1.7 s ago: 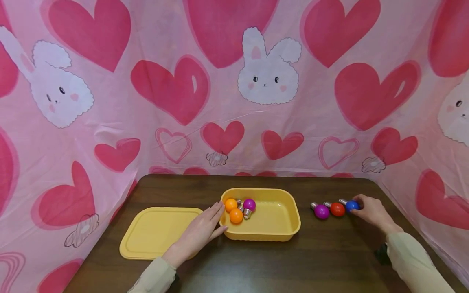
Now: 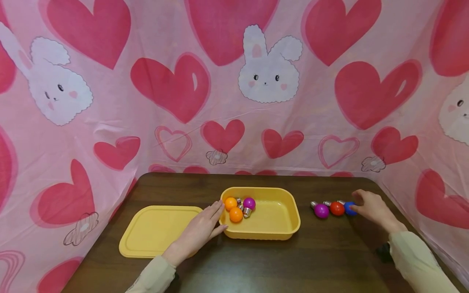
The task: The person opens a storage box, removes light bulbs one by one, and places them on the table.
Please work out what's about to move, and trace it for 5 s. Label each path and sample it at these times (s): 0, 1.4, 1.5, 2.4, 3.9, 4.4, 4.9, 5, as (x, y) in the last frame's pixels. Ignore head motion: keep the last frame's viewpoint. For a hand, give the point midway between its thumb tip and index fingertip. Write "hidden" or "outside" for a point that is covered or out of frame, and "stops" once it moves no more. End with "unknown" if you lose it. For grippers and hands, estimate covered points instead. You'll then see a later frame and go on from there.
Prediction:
purple light bulb: (249, 205) (249, 205) (249, 205) (249, 205) (252, 208) (254, 210) (261, 209) (264, 207)
right hand: (354, 204) (289, 198) (284, 199) (256, 203) (250, 211) (253, 213) (260, 213) (262, 212)

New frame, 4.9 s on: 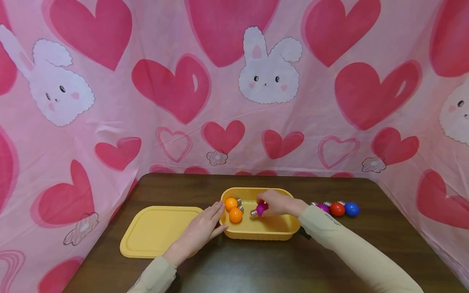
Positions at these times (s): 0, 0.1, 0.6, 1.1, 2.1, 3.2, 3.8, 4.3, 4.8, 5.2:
purple light bulb: (261, 209) (264, 207) (281, 197) (311, 188) (355, 194) (365, 207) (365, 209) stops
right hand: (260, 213) (262, 212) (280, 201) (313, 190) (359, 195) (370, 207) (371, 208) (371, 209) (364, 201) (345, 196)

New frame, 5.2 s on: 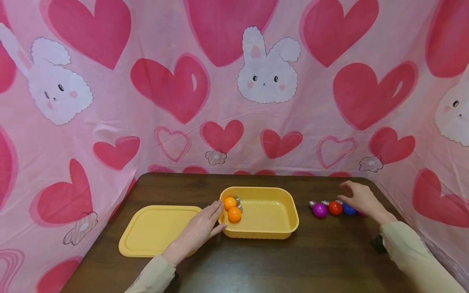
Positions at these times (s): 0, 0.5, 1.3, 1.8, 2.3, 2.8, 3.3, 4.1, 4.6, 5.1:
orange light bulb: (234, 213) (234, 213) (234, 213) (234, 213) (234, 213) (234, 213) (235, 215) (241, 220) (239, 221) (247, 216)
right hand: (342, 195) (316, 193) (280, 202) (257, 209) (245, 213) (236, 217) (233, 217) (240, 222) (238, 224) (246, 219)

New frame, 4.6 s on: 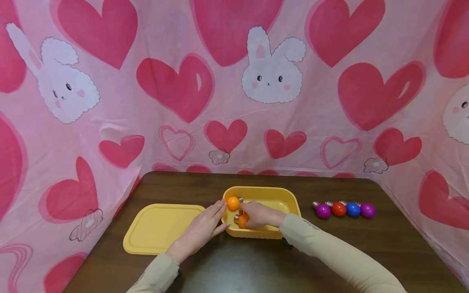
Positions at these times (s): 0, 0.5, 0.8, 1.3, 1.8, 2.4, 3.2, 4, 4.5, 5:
orange light bulb: (243, 221) (251, 216) (259, 213) (276, 206) (299, 203) (325, 212) (333, 228) (341, 227) stops
right hand: (242, 224) (249, 219) (257, 216) (275, 210) (300, 207) (326, 215) (335, 232) (343, 229) stops

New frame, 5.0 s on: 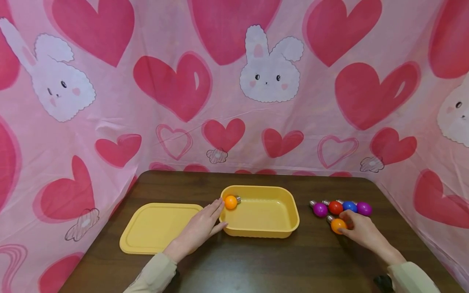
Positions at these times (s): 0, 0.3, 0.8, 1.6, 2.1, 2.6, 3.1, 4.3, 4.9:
right hand: (341, 226) (341, 228) (342, 226) (343, 223) (343, 222) (342, 222) (340, 219) (274, 201) (250, 203)

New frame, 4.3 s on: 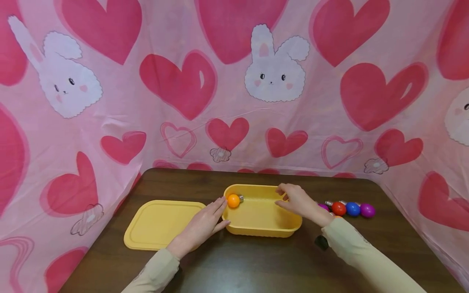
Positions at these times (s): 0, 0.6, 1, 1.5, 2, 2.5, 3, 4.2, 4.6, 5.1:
orange light bulb: (234, 200) (234, 200) (234, 200) (234, 200) (233, 203) (239, 209) (238, 210) (268, 203) (292, 199) (322, 200)
right hand: (277, 200) (253, 202) (244, 204) (234, 202) (231, 203) (235, 209) (237, 211) (269, 206) (292, 202) (323, 203)

